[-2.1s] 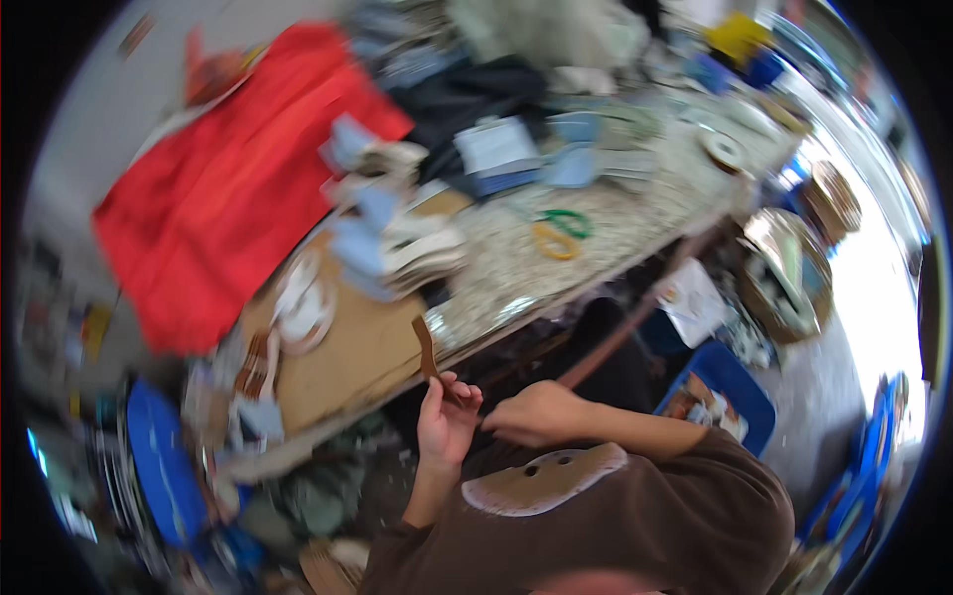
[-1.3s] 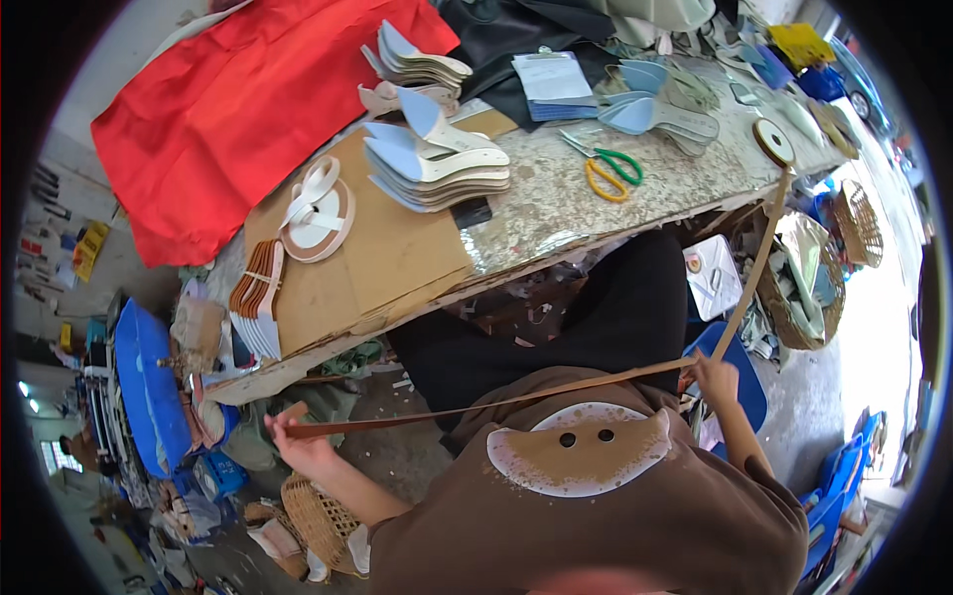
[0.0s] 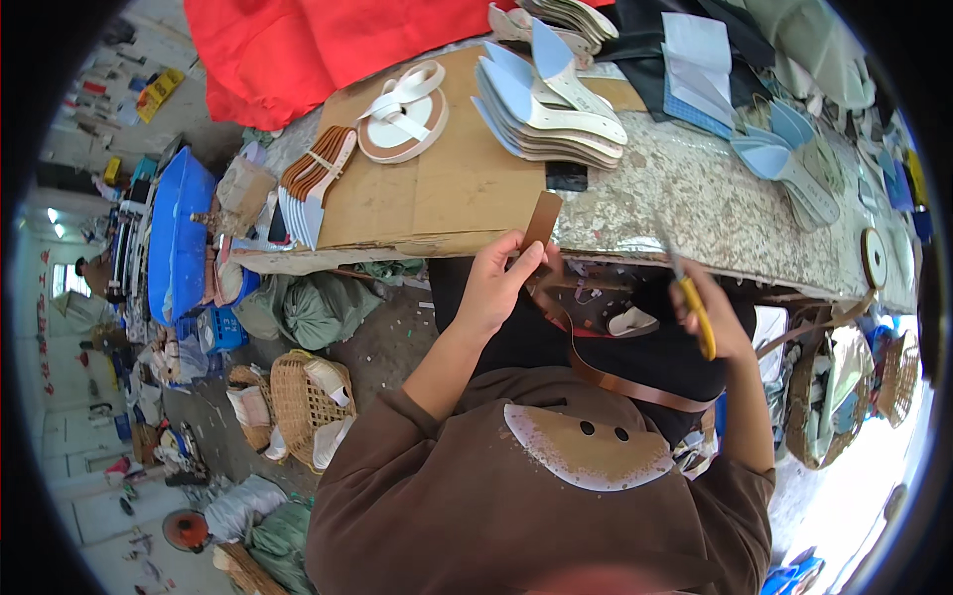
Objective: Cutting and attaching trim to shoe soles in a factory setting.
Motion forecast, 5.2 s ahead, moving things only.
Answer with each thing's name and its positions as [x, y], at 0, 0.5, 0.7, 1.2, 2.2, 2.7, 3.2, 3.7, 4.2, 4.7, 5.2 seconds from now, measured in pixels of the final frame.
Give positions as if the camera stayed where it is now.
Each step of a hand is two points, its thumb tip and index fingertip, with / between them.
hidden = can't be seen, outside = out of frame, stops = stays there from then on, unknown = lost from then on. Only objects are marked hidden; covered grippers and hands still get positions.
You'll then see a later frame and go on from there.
long brown trim strip: [578, 361] [594, 364] [594, 362] [589, 347] [587, 355] [593, 356] [592, 356] [577, 349] [589, 321] [599, 314] [594, 315]
green and yellow scissors: [686, 290] [683, 231] [718, 166] [725, 162] stops
stack of blue-toed soles: [548, 126] [548, 126] [548, 126] [560, 128] [555, 139] [546, 159] [522, 165] [526, 126] [557, 124] stops
white sole with blue toe: hidden hidden hidden hidden hidden hidden [519, 208] [535, 240] [507, 239] [612, 207] [604, 202]
left hand: [541, 250]/[551, 243] [572, 257]/[579, 255] [592, 275]/[597, 266] [552, 99]/[550, 70] [499, 112]/[506, 107] [498, 144]/[488, 145] [483, 225]/[466, 231] [490, 297]/[484, 297] [452, 261]/[451, 254] [576, 195]/[573, 184] [574, 190]/[574, 183]
right hand: [682, 319]/[670, 260] [671, 255]/[686, 210] [716, 186]/[731, 159] [650, 220]/[631, 229] [655, 263]/[637, 270] [654, 245]/[637, 255] [572, 211]/[600, 186] [570, 161]/[592, 145] [714, 138]/[705, 164] [619, 171]/[610, 150] [596, 177]/[589, 168]

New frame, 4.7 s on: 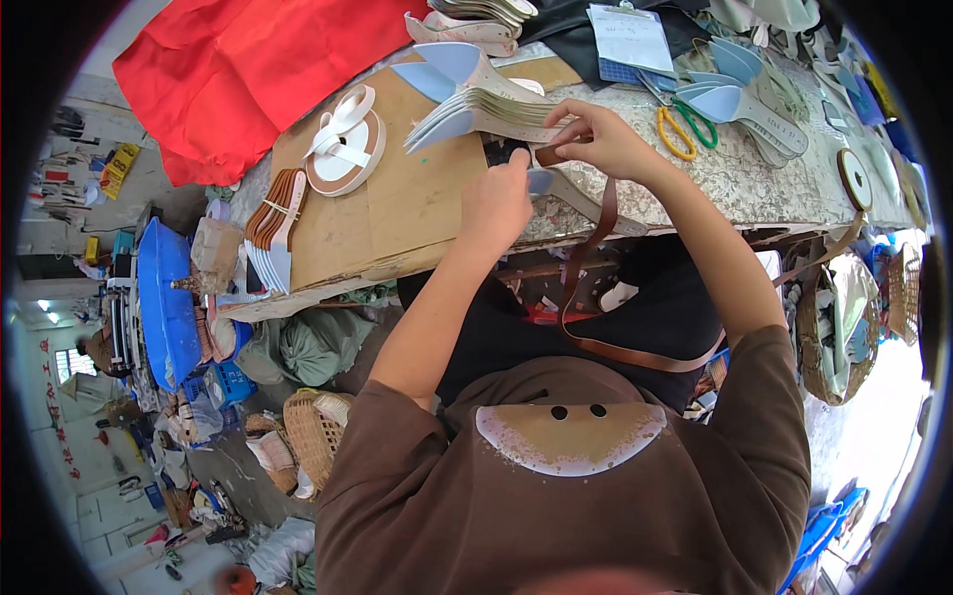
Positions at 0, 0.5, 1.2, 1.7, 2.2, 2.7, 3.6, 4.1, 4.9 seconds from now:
long brown trim strip: [570, 300] [565, 303] [593, 280] [583, 275] [577, 296] [577, 284] [578, 294] stops
white sole with blue toe: [563, 189] [551, 186] [559, 190] [556, 194] [540, 181] [572, 186] [556, 188] [557, 185] [588, 187]
left hand: [523, 185]/[517, 175] [518, 180]/[516, 174] [526, 182]/[519, 184] [522, 187]/[519, 188] [534, 175]/[533, 172] [541, 185]/[536, 184] [540, 187]/[536, 180] [540, 178]/[548, 170] [560, 198]/[564, 192]
right hand: [560, 150]/[547, 131] [537, 162]/[529, 155] [550, 168]/[546, 160] [555, 185]/[559, 179] [552, 169]/[548, 165] [611, 191]/[620, 175] [558, 173]/[558, 168] [558, 177]/[562, 171] [600, 174]/[597, 171]

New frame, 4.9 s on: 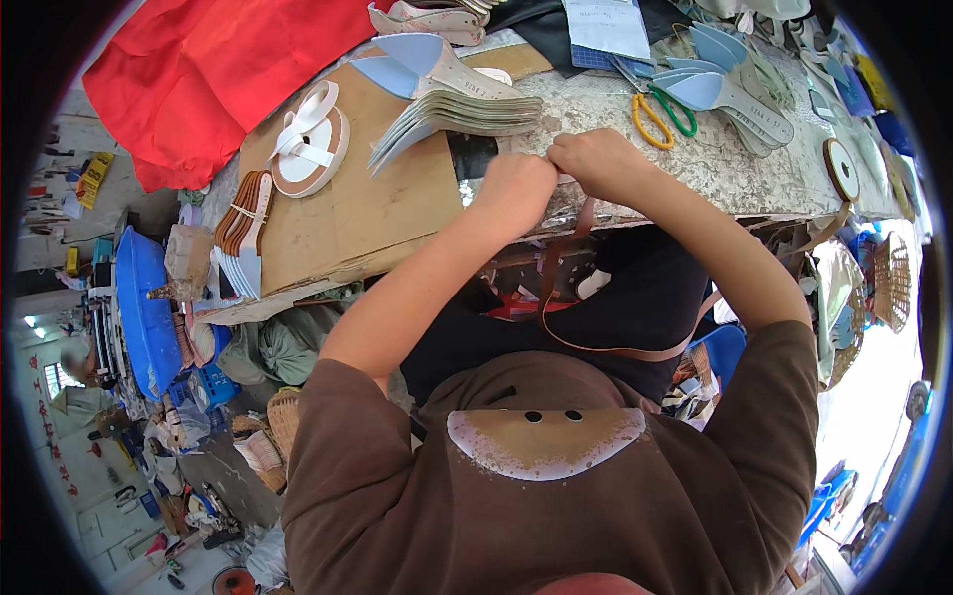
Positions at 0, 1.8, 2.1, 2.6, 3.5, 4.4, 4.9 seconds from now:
long brown trim strip: [548, 290] [582, 302] [576, 304] [534, 306] [553, 326] [572, 342] [582, 355]
white sole with blue toe: [560, 178] [468, 296] [465, 287] [452, 273] [451, 277] [484, 279] [466, 301]
left hand: [531, 190]/[535, 183] [534, 300]/[503, 288] [496, 279]/[491, 267] [438, 224]/[455, 226] [431, 223]/[454, 229] [471, 217]/[473, 212] [487, 274]/[472, 254]
right hand: [573, 164]/[569, 161] [581, 250]/[612, 263] [563, 236]/[565, 233] [508, 223]/[514, 225] [478, 230]/[484, 226] [519, 271]/[531, 265] [529, 264]/[510, 255]

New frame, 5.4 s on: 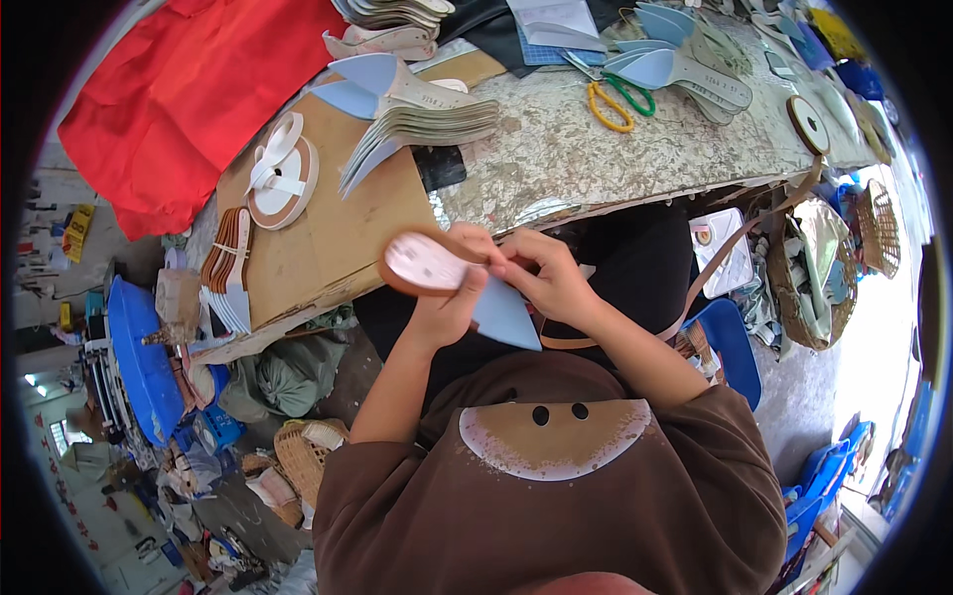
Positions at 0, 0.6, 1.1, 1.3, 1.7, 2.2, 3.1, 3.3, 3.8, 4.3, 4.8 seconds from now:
long brown trim strip: [563, 342] [562, 325] [573, 321] [635, 330] [586, 322] [586, 322] [586, 322] [586, 322] [586, 322] [586, 322] [697, 286]
green and yellow scissors: [610, 92] [596, 92] [604, 256] [552, 313] [558, 304] [626, 139] stops
stack of blue-toed soles: [414, 129] [414, 129] [414, 129] [414, 129] [414, 129] [414, 129] [402, 133] [400, 127] [413, 103] [419, 83] [421, 84]
white sole with blue toe: [469, 290] [431, 267] [428, 237] [463, 264] [503, 317] [477, 261] [303, 257] stops
white sole with blue toe: hidden hidden hidden hidden hidden hidden hidden hidden [452, 98] [574, 42] [461, 185]
left hand: [493, 277]/[498, 257] [435, 231]/[458, 251] [435, 213]/[442, 212] [480, 235]/[466, 228] [517, 281]/[500, 263] [486, 244]/[483, 234] [387, 200]/[372, 188] [413, 192]/[401, 181] [419, 126]/[391, 102] [396, 98]/[367, 90] [577, 342]/[576, 325]
right hand: [502, 264]/[501, 257] [623, 103]/[621, 95] [603, 266]/[602, 213] [541, 343]/[539, 290] [549, 318]/[544, 294] [532, 247]/[542, 245] [452, 152]/[436, 119] [452, 142]/[436, 111] [481, 128]/[469, 90] [576, 80]/[555, 66] [508, 225]/[506, 195]

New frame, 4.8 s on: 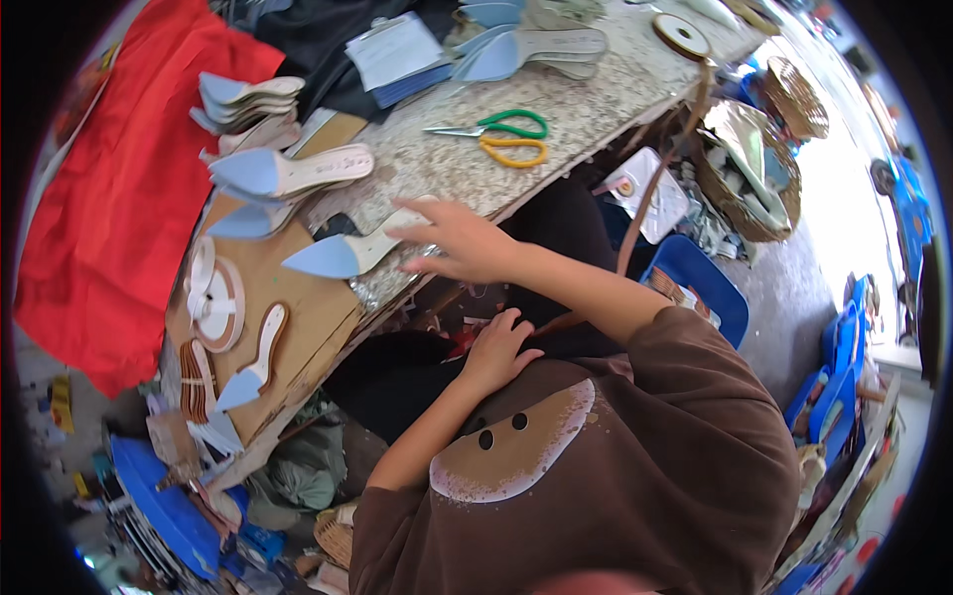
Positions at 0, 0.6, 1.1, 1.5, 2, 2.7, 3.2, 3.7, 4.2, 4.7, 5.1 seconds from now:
long brown trim strip: [628, 245] [525, 302] [549, 352] [497, 348] [394, 358] [279, 394] [374, 350] [397, 294] [425, 271] [425, 258] [422, 249]
white sole with blue toe: [365, 248] [369, 245] [369, 245] [369, 245] [369, 245] [369, 245] [369, 245] [369, 245] [376, 244] [386, 236] [386, 233]
left hand: [534, 346]/[527, 330] [378, 428]/[364, 425] [353, 431]/[343, 440] [372, 351]/[379, 355] [384, 342]/[399, 332] [285, 426]/[284, 411] [370, 369]/[376, 333] [381, 334]/[383, 331] [346, 239]/[336, 236] [348, 246]/[329, 227] [348, 245]/[333, 228]
right hand: [417, 269]/[406, 242] [638, 210]/[647, 199] [667, 320]/[673, 318] [544, 209]/[549, 205] [393, 343]/[426, 349] [651, 132]/[647, 159] [368, 364]/[369, 344] [436, 261]/[434, 236] [378, 235]/[384, 238] [355, 224]/[344, 221] [361, 225]/[350, 223]

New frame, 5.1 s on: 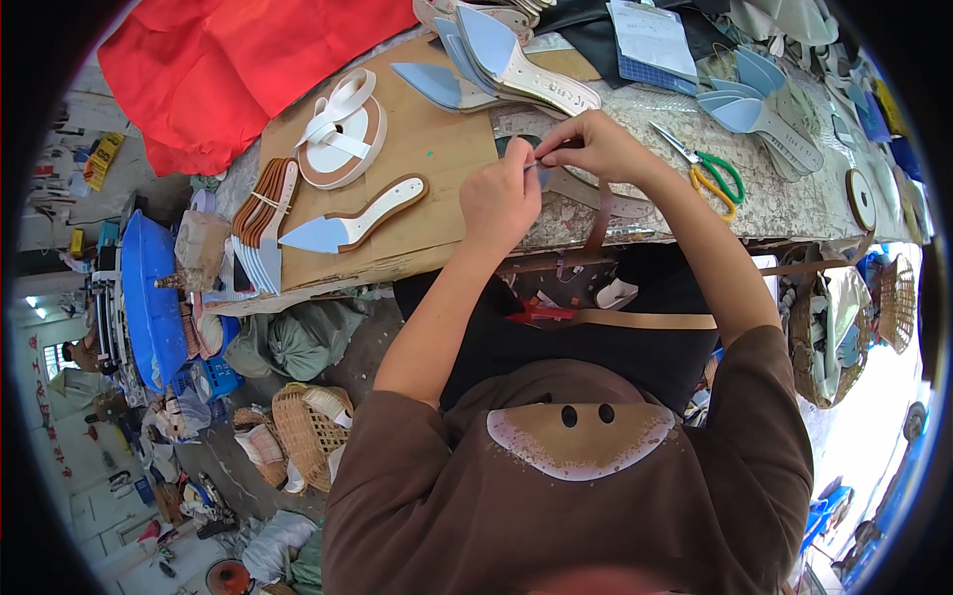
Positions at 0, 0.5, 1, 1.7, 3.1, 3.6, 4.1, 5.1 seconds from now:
long brown trim strip: [600, 223] [601, 214] [602, 219] [602, 232] [643, 207] [617, 237] [525, 237] [573, 277]
white sole with blue toe: [570, 186] [572, 186] [569, 183] [553, 179] [561, 199] [537, 269] [523, 287] [506, 294]
left hand: [529, 172]/[527, 148] [536, 177]/[532, 175] [539, 162]/[531, 163] [553, 160]/[565, 156] [622, 216]/[597, 205] [583, 272]/[561, 264] [485, 237]/[505, 232] [541, 278]/[543, 261]
right hand: [551, 163]/[539, 154] [562, 163]/[562, 159] [565, 169]/[572, 164] [589, 169]/[585, 162] [649, 195]/[666, 194] [643, 232]/[656, 241] [528, 244]/[535, 244] [574, 250]/[570, 261]

